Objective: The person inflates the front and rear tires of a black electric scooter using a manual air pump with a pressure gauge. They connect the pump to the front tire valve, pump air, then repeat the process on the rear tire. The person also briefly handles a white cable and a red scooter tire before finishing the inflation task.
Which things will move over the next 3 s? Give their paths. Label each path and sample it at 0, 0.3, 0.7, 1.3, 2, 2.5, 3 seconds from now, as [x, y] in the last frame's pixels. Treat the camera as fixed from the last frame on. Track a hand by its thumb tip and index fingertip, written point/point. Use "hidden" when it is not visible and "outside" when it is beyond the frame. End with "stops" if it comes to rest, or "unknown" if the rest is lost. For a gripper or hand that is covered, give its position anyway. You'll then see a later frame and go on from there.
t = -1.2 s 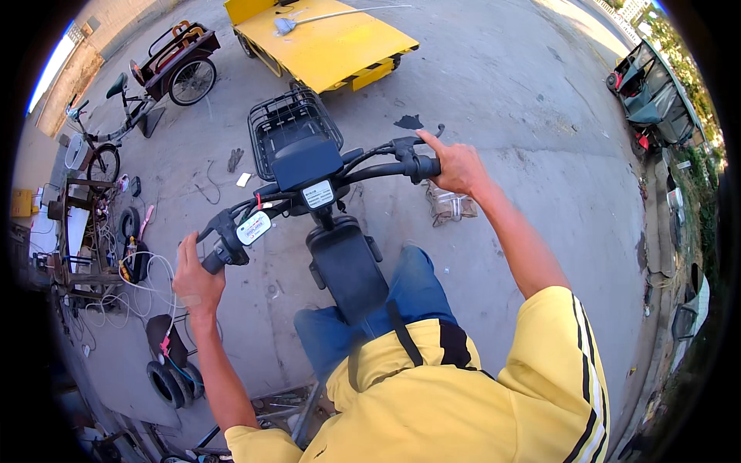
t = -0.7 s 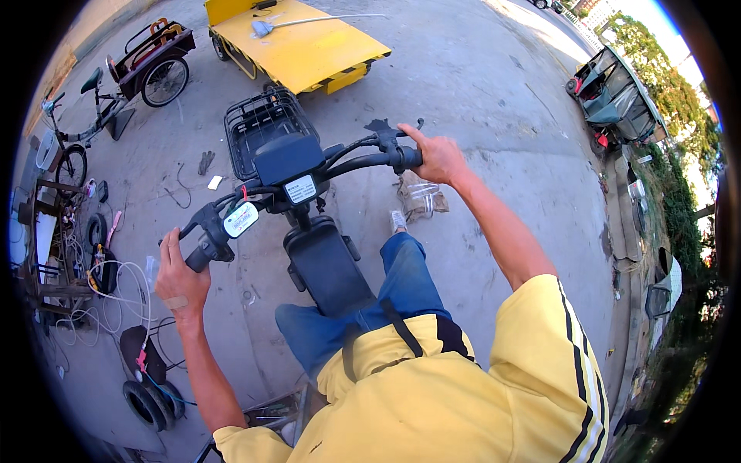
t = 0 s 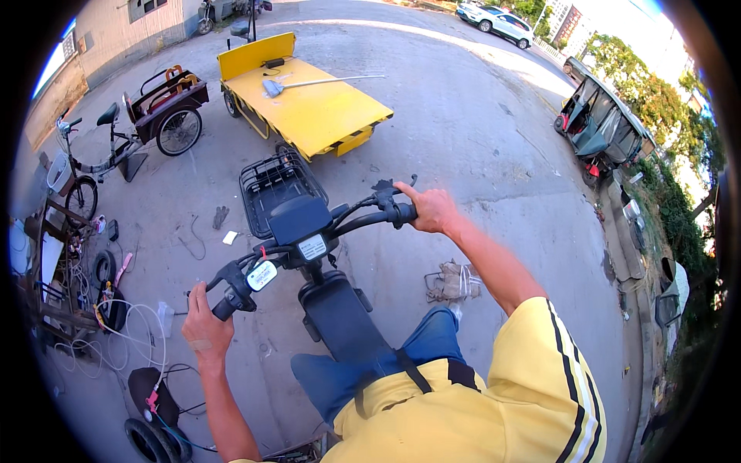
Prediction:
black electric scooter: [315, 269] [319, 264] [330, 267] [375, 283] [385, 153] [394, 134] [441, 102]
left hand: [223, 313]/[202, 283] [233, 331]/[206, 305] [230, 331]/[208, 296] [258, 280]/[266, 230] [331, 102]/[348, 86] [393, 80]/[405, 71] [422, 63]/[433, 57]
right hand: [412, 217]/[398, 184] [412, 200]/[391, 169] [439, 222]/[418, 188] [483, 275]/[483, 245] [458, 207]/[470, 187] [483, 194]/[492, 179] [491, 151]/[501, 140]

